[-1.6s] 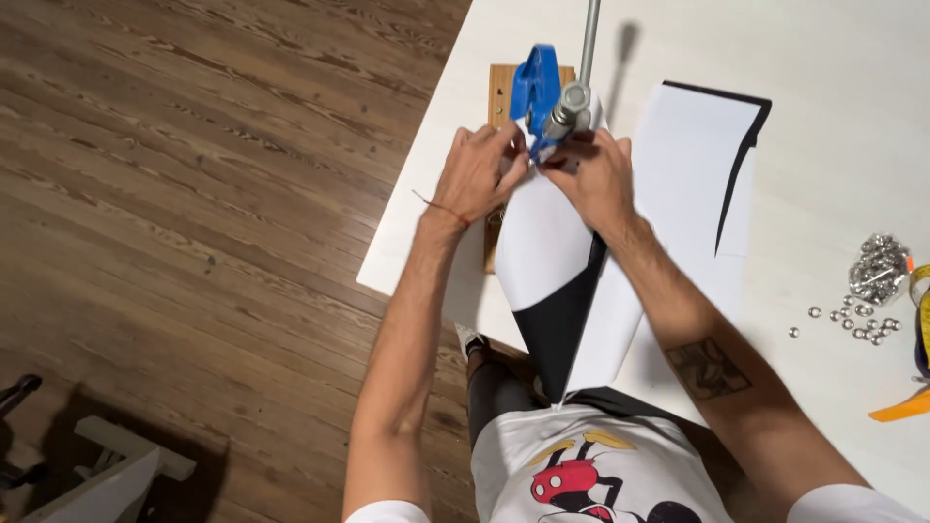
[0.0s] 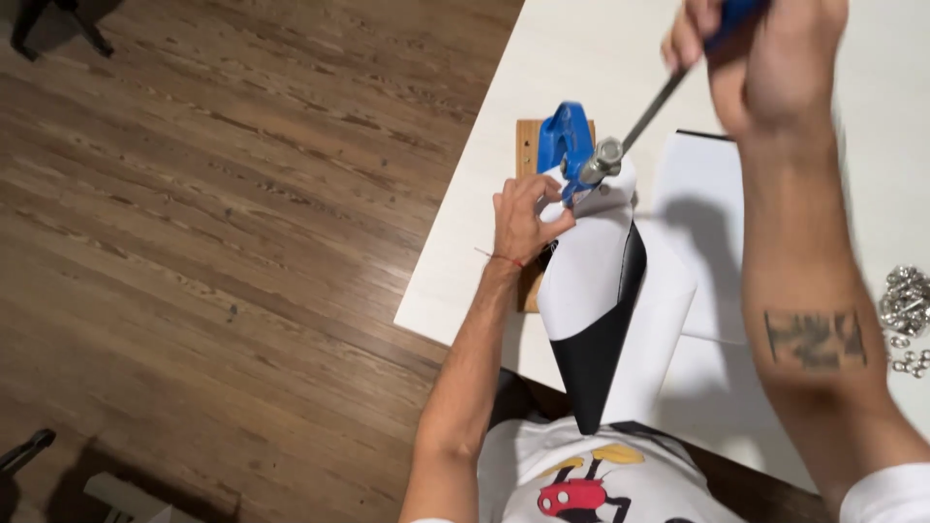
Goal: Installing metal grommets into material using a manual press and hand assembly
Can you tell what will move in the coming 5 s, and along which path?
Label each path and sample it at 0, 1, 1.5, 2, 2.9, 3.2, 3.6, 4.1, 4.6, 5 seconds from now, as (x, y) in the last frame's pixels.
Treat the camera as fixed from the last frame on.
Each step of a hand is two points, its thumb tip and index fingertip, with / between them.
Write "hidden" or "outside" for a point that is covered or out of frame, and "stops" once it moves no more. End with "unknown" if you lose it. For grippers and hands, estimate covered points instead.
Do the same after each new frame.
black and white fabric panel: (589, 312) (577, 276) (577, 276) (577, 276) (620, 319) (701, 349) (879, 347) (833, 402) (812, 412) (692, 452)
metal press lever with blue grip: (666, 93) (651, 144) (652, 135) (653, 128) (615, 45) stops
left hand: (568, 213)/(556, 204) (580, 78)/(589, 110) (580, 73)/(594, 107) (560, 73)/(579, 97) (559, 248)/(552, 259) (618, 282)/(615, 291) (856, 438)/(819, 412) (728, 364)/(707, 329) (674, 348)/(663, 347) (597, 356)/(586, 357)
right hand: outside/(731, 1) (769, 198)/(714, 229) unknown

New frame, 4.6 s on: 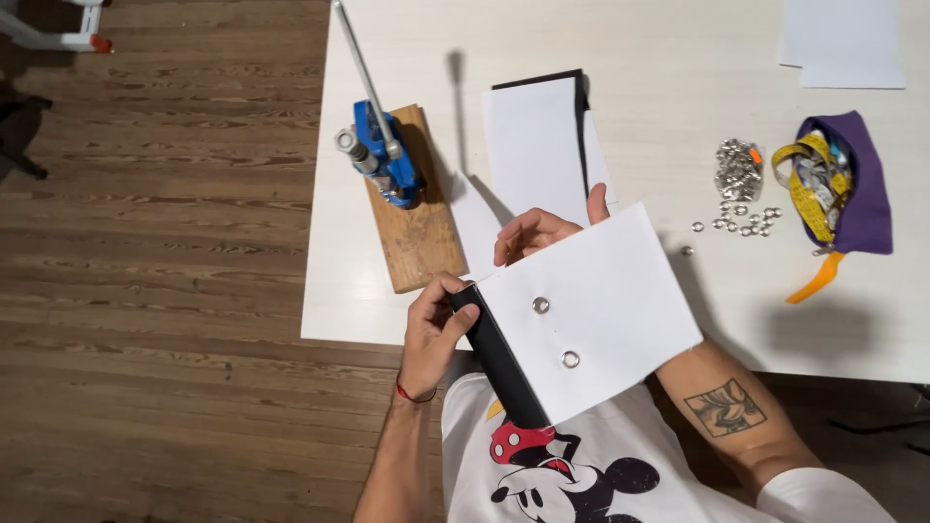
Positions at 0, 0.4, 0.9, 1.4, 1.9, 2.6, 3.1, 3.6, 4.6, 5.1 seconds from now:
black and white fabric panel: (559, 327) (456, 391) (382, 435) (407, 430) outside outside outside outside outside outside
left hand: (473, 304)/(465, 306) (379, 337)/(376, 340) (268, 430)/(272, 432) (345, 500)/(351, 502) outside outside outside outside outside outside
right hand: (606, 185)/(502, 231) (505, 248)/(432, 282) (472, 359)/(422, 320) (484, 305)/(461, 274) (217, 194)/(327, 238) outside outside outside outside (181, 485)/(190, 483)

